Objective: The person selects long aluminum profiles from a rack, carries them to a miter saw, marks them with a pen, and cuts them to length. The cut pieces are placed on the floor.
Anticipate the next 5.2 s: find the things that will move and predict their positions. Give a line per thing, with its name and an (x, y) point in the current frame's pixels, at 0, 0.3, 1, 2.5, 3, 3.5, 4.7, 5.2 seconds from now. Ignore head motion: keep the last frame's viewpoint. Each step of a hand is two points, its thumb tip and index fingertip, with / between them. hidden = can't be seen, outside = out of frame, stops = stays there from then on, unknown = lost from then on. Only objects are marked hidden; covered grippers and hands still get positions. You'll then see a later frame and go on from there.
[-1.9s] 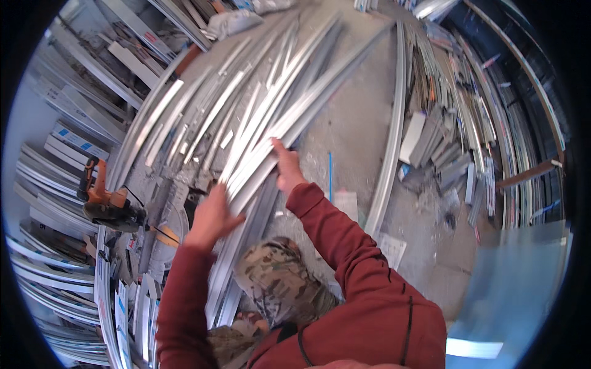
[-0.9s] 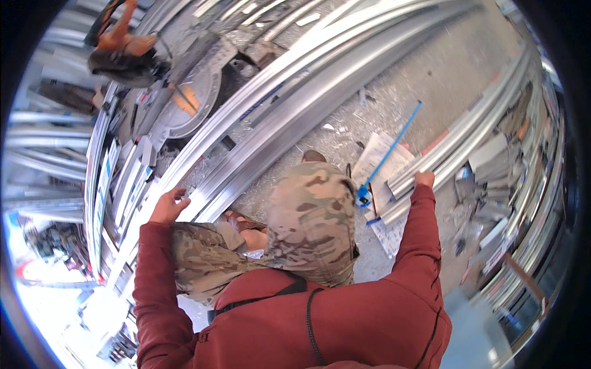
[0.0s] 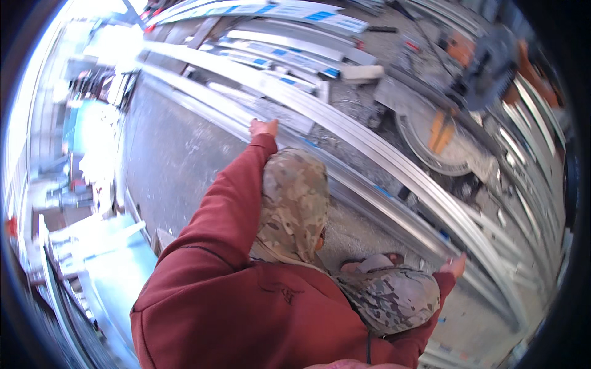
long aluminum profile with blue labels: (337, 171) (297, 146) (271, 155) (359, 108) (432, 113) (450, 120) (449, 112) (430, 97)
left hand: (275, 120)/(254, 121) (282, 123)/(275, 133) (268, 122)/(274, 130) (294, 87)/(284, 52) (305, 75)/(306, 69) (316, 73)/(311, 61) (324, 69)/(324, 66) (354, 71)/(355, 76)
right hand: (464, 250)/(460, 251) (459, 243)/(453, 252) (487, 281)/(481, 273) (524, 248)/(515, 233) (524, 219)/(519, 217) (501, 186)/(498, 184) (495, 174)/(499, 179) (496, 172)/(495, 175)

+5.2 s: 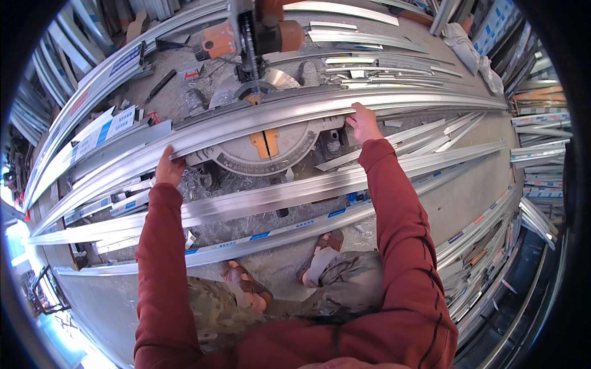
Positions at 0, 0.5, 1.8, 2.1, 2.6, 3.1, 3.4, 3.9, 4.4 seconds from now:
long aluminum profile with blue labels: (217, 130) (209, 131) (205, 123) stops
orange and gray miter saw head: (257, 28) (258, 29) (255, 57) (261, 61) (261, 69) (267, 77) stops
left hand: (167, 146)/(172, 148) (179, 139)/(183, 140) (176, 132)/(183, 131) stops
right hand: (356, 103)/(358, 105) outside (285, 66)/(320, 74) (288, 84)/(323, 85) (285, 101)/(321, 104) (290, 115)/(321, 117) (290, 123)/(319, 117) (291, 128)/(321, 122) (290, 129)/(319, 123)

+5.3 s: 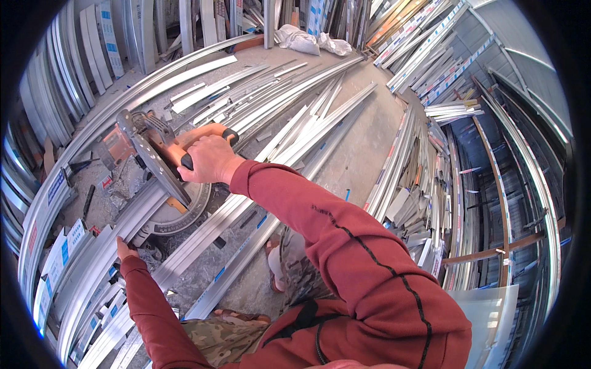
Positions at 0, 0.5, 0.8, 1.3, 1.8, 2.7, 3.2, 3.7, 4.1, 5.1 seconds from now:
long aluminum profile with blue labels: (134, 214) (133, 215) (133, 215) (132, 217) (131, 221) (101, 247) (81, 295) stops
medium-length silver aluminum profile: hidden hidden hidden hidden hidden (249, 120) (255, 131) (293, 163) (229, 190) (264, 223)
blue marker pen: hidden hidden hidden hidden hidden hidden hidden hidden (335, 283) (332, 305)
orange and gray miter saw head: (159, 155) (158, 156) (161, 158) (164, 161) (170, 164) (138, 128) stops
left hand: (116, 235)/(120, 233) (116, 235)/(121, 232) (116, 235)/(120, 233) (116, 236)/(120, 234) (119, 234)/(123, 231) (97, 250)/(104, 248) (218, 238)/(209, 223) (235, 247)/(227, 214) (187, 321)/(175, 286) (209, 353)/(197, 329)
right hand: (182, 171)/(198, 160) (186, 174)/(202, 161) (187, 177)/(202, 165) (190, 183)/(204, 171) (198, 186)/(211, 173) (233, 122)/(236, 123) (239, 144)/(242, 147) (268, 182)/(263, 183) (339, 278)/(337, 279) (333, 296)/(331, 296)

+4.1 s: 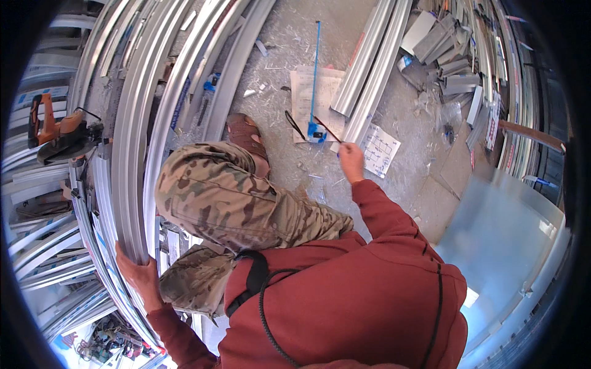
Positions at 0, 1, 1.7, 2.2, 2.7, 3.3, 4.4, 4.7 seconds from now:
medium-length silver aluminum profile: (132, 120) (139, 148) (166, 199) (171, 195) (171, 194) (170, 193) (121, 321) outside
blue marker pen: (340, 153) (351, 179) (144, 176) (160, 177) (160, 176) (159, 167) (236, 16) (210, 6)
left hand: (144, 255)/(115, 239) (158, 282)/(123, 273) (186, 323)/(164, 324) (187, 321)/(165, 323) unknown
right hand: (343, 146)/(343, 147) (350, 166)/(349, 166) (134, 186)/(134, 189) (157, 194)/(155, 194) (155, 190)/(153, 192) (155, 183)/(156, 186) (217, 12)/(219, 21) (189, 4)/(187, 10)

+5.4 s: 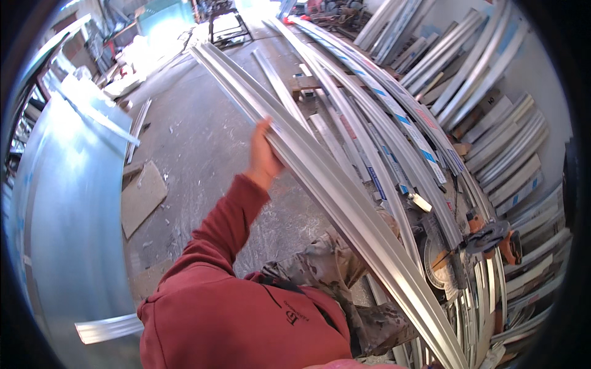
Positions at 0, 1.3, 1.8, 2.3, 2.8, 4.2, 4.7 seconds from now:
medium-length silver aluminum profile: (323, 180) (262, 137) (233, 151) (234, 185) (214, 149) stops
long grooved aluminum profile: (286, 97) (286, 97) (286, 97) (286, 97) (392, 265) (433, 281) (453, 295)
blue marker pen: hidden (386, 238) (419, 294) (443, 356) outside (411, 360) (437, 364)
left hand: (272, 119)/(297, 124) (244, 121)/(258, 120) (255, 169)/(257, 171) (238, 218)/(235, 217) (333, 205)/(322, 206) (374, 160)/(373, 151) (360, 148)/(360, 146)
right hand: outside/(454, 363) (377, 214)/(373, 209) (407, 283)/(385, 285) (455, 336)/(444, 332) outside (412, 351)/(406, 349) (445, 351)/(439, 349)

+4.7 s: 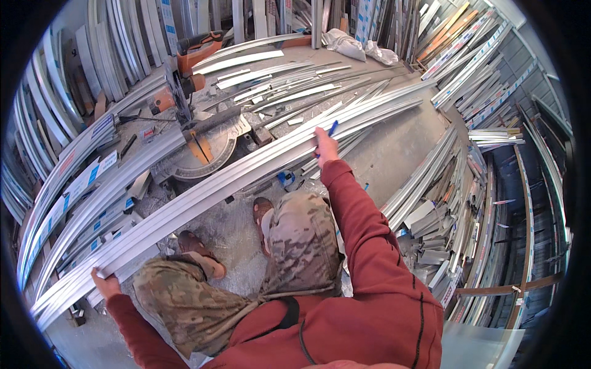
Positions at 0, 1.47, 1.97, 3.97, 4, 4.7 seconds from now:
long aluminum profile with blue labels: (103, 194) (103, 194) (103, 194) (57, 218) (59, 219) (88, 227)
long grooved aluminum profile: (217, 189) (205, 174) (177, 190) (174, 174) stops
blue marker pen: (328, 136) (298, 111) (289, 118) hidden hidden hidden
left hand: (97, 270)/(96, 267) (130, 236)/(130, 231) (126, 202)/(133, 203) (40, 237)/(42, 223) (43, 238)/(46, 224) (76, 230)/(80, 222)
right hand: (310, 129)/(308, 136) (290, 112)/(286, 116) (279, 115)/(278, 122) (361, 40)/(345, 41) (369, 44)/(354, 44) (380, 84)/(380, 84)

